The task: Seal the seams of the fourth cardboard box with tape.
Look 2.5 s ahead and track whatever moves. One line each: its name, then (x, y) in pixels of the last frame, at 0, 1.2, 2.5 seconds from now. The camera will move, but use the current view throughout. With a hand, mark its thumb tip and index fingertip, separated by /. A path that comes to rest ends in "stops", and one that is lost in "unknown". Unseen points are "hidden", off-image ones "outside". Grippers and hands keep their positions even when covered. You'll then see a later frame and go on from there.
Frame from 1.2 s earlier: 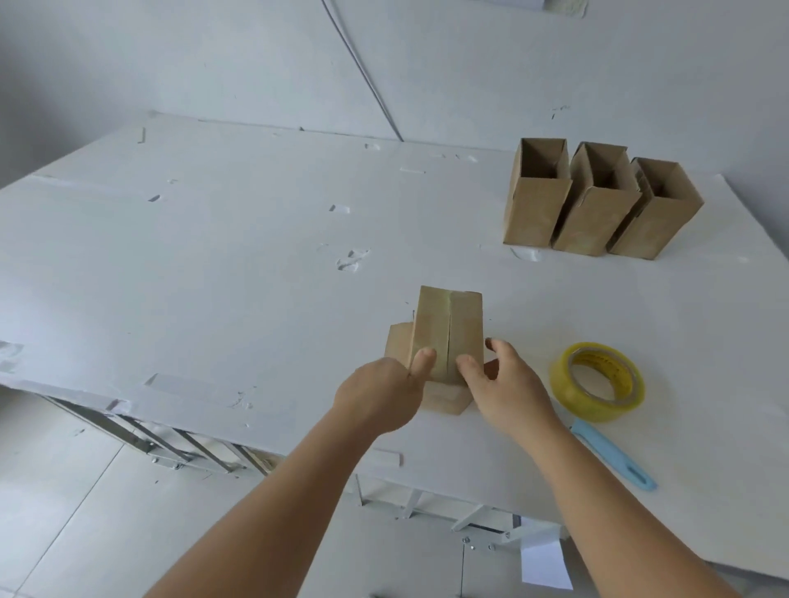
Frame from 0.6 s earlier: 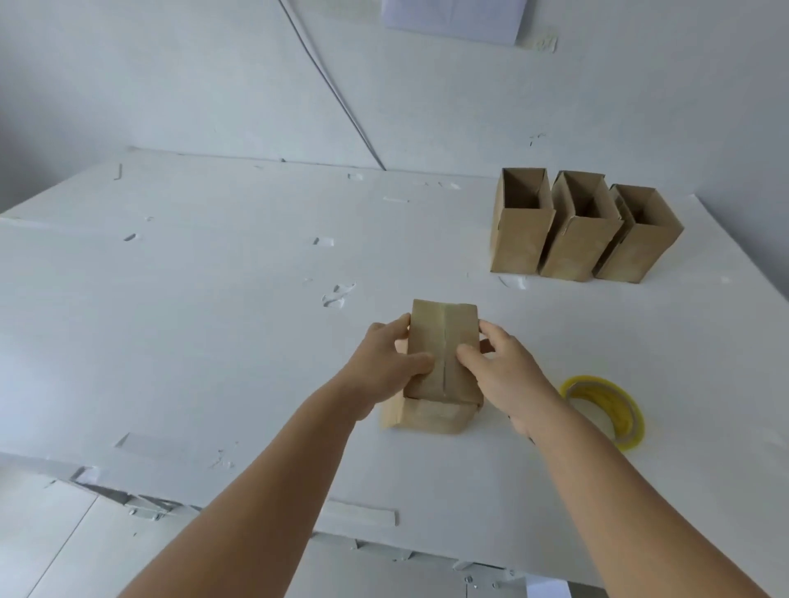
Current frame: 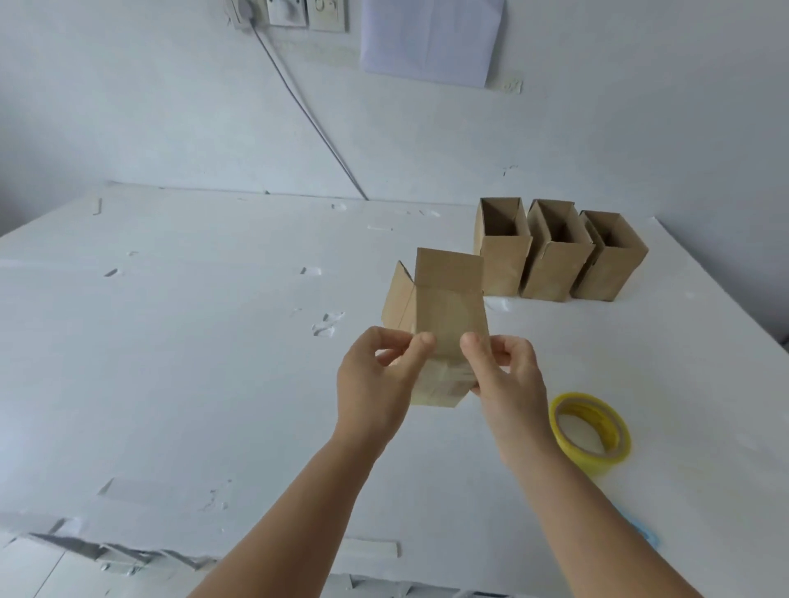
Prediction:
small brown cardboard box: (439, 328) (448, 312) (450, 254)
left hand: (428, 332)/(417, 339) (418, 353)/(420, 333) (427, 285)/(434, 276)
right hand: (464, 334)/(478, 339) (481, 357)/(489, 333) (459, 297)/(473, 272)

